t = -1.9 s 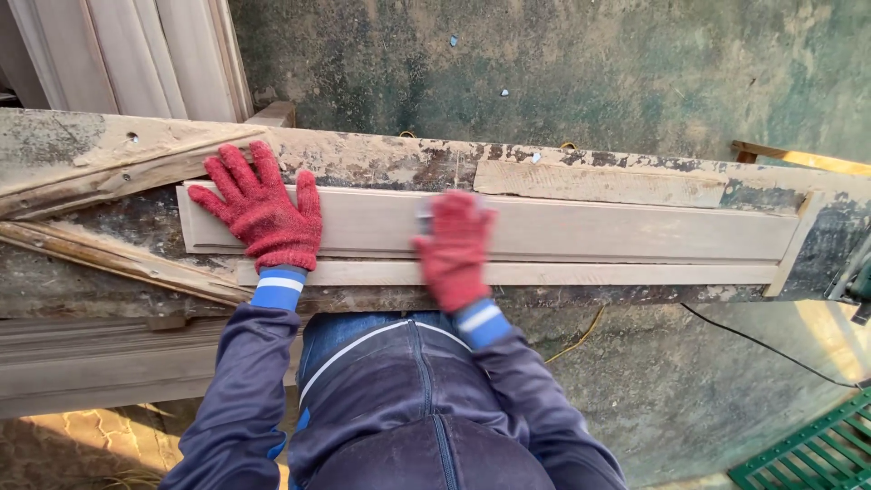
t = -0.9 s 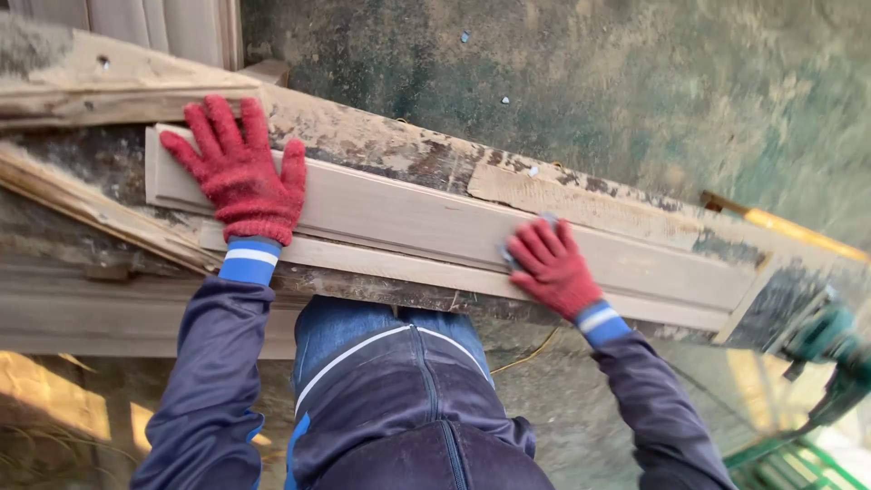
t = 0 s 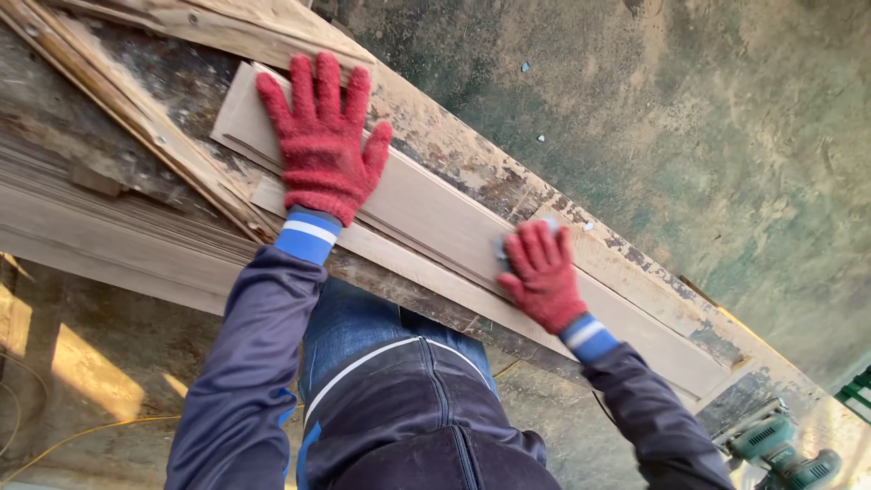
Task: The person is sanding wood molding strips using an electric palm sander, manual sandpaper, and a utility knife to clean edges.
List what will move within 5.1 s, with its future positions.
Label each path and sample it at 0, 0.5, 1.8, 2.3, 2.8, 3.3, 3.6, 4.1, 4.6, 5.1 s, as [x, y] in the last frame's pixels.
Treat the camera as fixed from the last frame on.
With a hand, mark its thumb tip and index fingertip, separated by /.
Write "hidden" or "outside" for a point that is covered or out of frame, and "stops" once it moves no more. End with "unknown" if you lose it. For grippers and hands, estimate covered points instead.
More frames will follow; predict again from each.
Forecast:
blue-gray sandpaper piece: [527, 244] [452, 235] [233, 142] [262, 137] [332, 162] [296, 134] [253, 92] [492, 234] [311, 107] [478, 232]
left hand: [389, 123]/[362, 63] [260, 144]/[229, 103] [225, 152]/[205, 135] [228, 150]/[201, 137] [223, 148]/[201, 133] stops
right hand: [497, 278]/[508, 235] [424, 281]/[436, 233] [225, 200]/[215, 147] [235, 190]/[242, 138] [291, 203]/[314, 152] [258, 181]/[277, 129] [218, 145]/[233, 87] [463, 253]/[493, 222] [336, 132]/[365, 96] [440, 242]/[474, 209]

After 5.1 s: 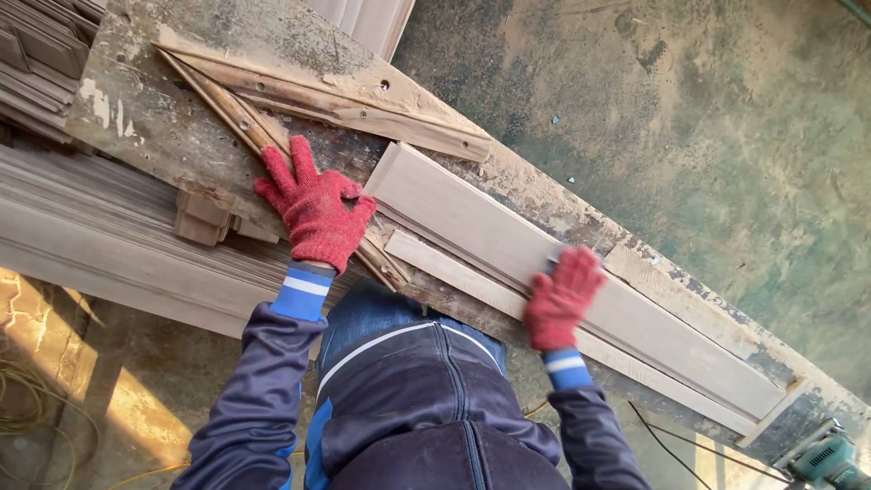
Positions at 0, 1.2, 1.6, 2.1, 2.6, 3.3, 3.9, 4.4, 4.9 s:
blue-gray sandpaper piece: [570, 264] [593, 290] [492, 229] [494, 225] [454, 203] [599, 290] [652, 316] [626, 323] [550, 254]
right hand: [536, 275]/[564, 245] [562, 306]/[575, 279] [465, 257]/[463, 227] [469, 259]/[469, 224] [429, 227]/[429, 203] [572, 305]/[572, 285] [629, 313]/[663, 304] [605, 328]/[617, 307] [510, 263]/[539, 225]

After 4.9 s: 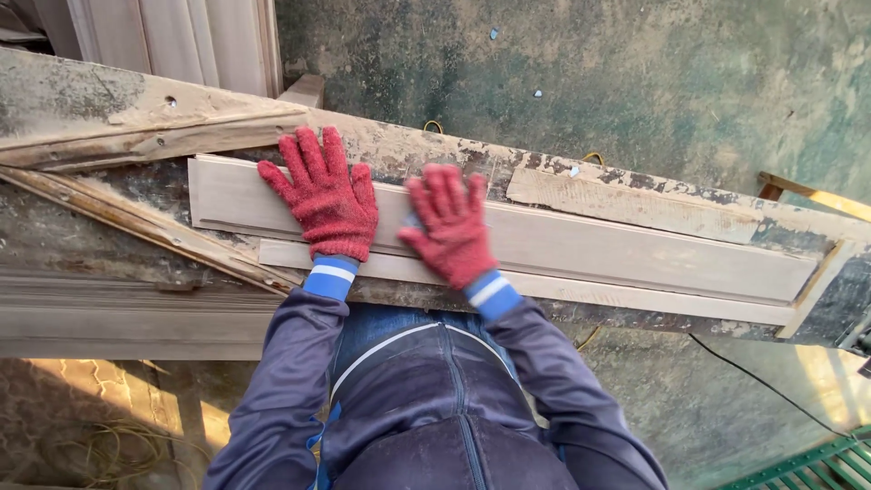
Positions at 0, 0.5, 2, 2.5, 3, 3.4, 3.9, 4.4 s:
blue-gray sandpaper piece: [434, 207] [423, 197] [472, 185] [565, 241] [497, 231] [476, 230] [530, 248] [537, 244]
right hand: [395, 232]/[405, 180] [382, 212]/[403, 162] [422, 204]/[448, 158] [535, 270]/[559, 247] [491, 266]/[500, 234] [459, 266]/[468, 235] [515, 281]/[525, 254] [520, 276]/[534, 248]

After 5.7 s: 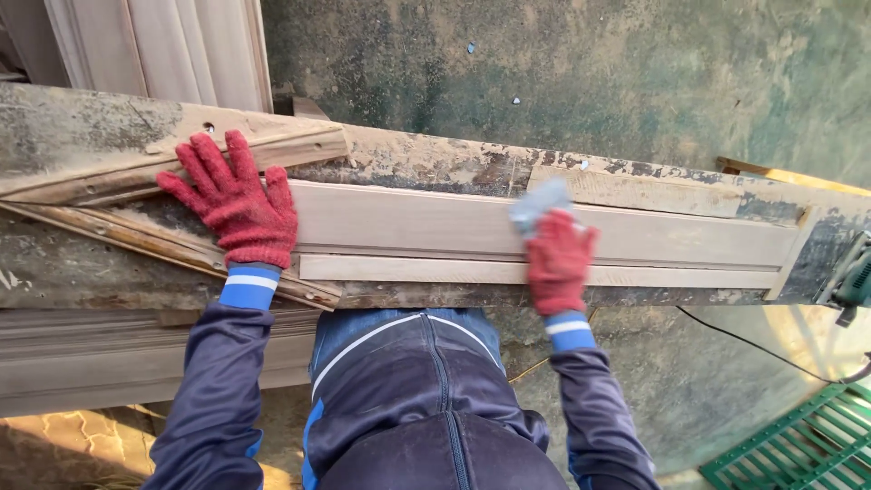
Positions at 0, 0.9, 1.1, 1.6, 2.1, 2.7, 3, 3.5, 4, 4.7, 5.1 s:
blue-gray sandpaper piece: [542, 207] [570, 202] [519, 198] [587, 205] [726, 229] [751, 232] [666, 243] [654, 245] [772, 259] [768, 260] [752, 252]
left hand: [281, 168]/[232, 132] [276, 161]/[236, 127] [275, 160]/[236, 126] [313, 165]/[318, 139] [536, 191]/[518, 154] [518, 185]/[515, 155] [521, 184]/[516, 153] [518, 185]/[514, 153] [552, 189]/[560, 168] [477, 221]/[443, 215] [458, 242]/[429, 230]
right hand: [527, 238]/[531, 222] [548, 225]/[555, 220] [502, 229]/[518, 204] [547, 229]/[569, 203] [687, 248]/[714, 223] [722, 247]/[749, 225] [630, 273]/[657, 240] [624, 280]/[636, 243] [695, 255]/[733, 234] [759, 257]/[778, 244] [747, 247]/[745, 244]

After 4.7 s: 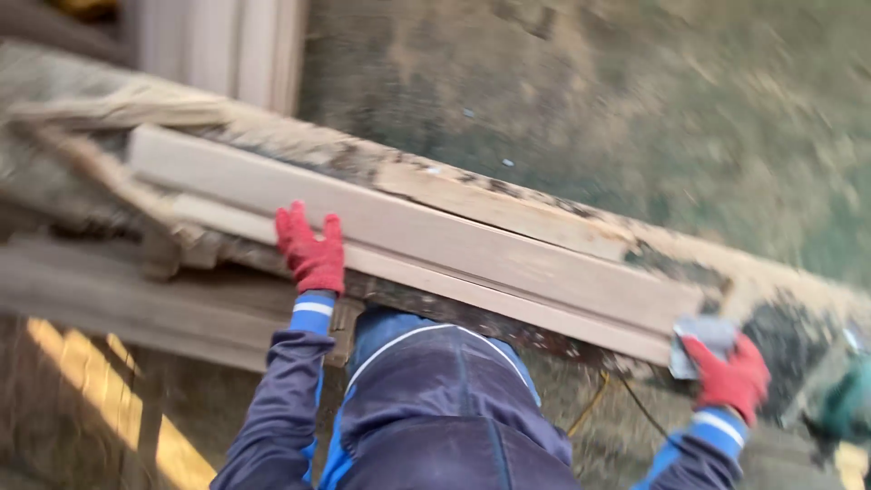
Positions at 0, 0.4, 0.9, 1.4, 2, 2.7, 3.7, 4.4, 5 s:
blue-gray sandpaper piece: [704, 347] [693, 337] [317, 275] [261, 258] [212, 146] [153, 134] [310, 179] [346, 237] [203, 200]
left hand: [333, 219]/[298, 205] [299, 230]/[275, 214] [307, 253]/[326, 239] [271, 246]/[291, 251] [146, 176]/[121, 148] [159, 182]/[121, 144] [162, 176]/[135, 144] [180, 144]/[183, 154] [169, 157]/[171, 156]
right hand: [691, 341]/[720, 330] [687, 329]/[687, 326] [328, 272]/[334, 245] [209, 255]/[238, 212] [209, 154]/[214, 147] [151, 138]/[158, 137] [313, 181]/[310, 180] [342, 234]/[337, 229] [200, 203]/[208, 199]

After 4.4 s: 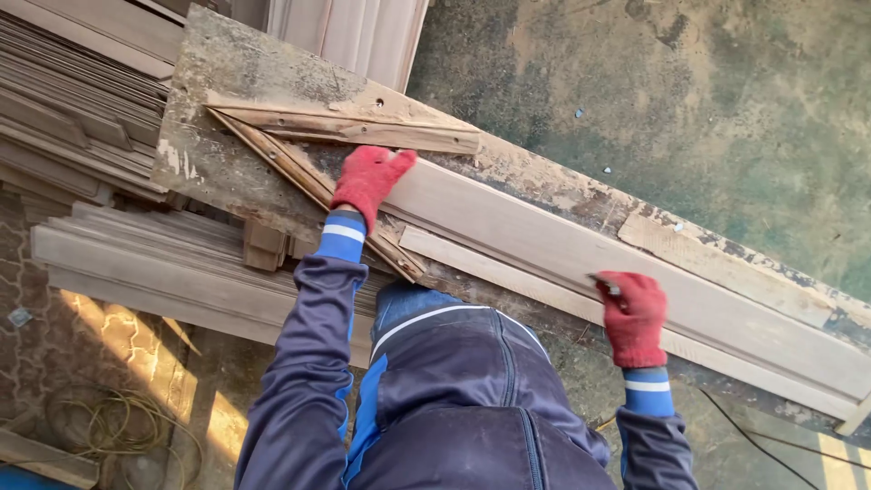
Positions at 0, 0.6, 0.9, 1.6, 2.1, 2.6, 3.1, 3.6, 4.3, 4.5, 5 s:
blue-gray sandpaper piece: [607, 286] [425, 218] [407, 207] [571, 284] [685, 337] [671, 327] [669, 273] [662, 272] [657, 268] [666, 268] [733, 304]
left hand: [413, 156]/[394, 162] [394, 167]/[383, 162] [394, 163]/[382, 159] [580, 210]/[567, 175] [586, 213]/[569, 178] [582, 215]/[566, 178] [575, 218]/[560, 181] [570, 208]/[564, 177] [566, 204]/[562, 173] [567, 202]/[563, 171] [562, 198]/[566, 170]
right hand: [598, 281]/[596, 276] [420, 221]/[431, 218] [416, 211]/[419, 208] [580, 278]/[582, 285] [691, 341]/[691, 336] [674, 330]/[680, 328] [668, 276]/[669, 268] [661, 272]/[662, 268] [659, 269]/[656, 266] [671, 270]/[668, 267] [739, 308]/[741, 308]

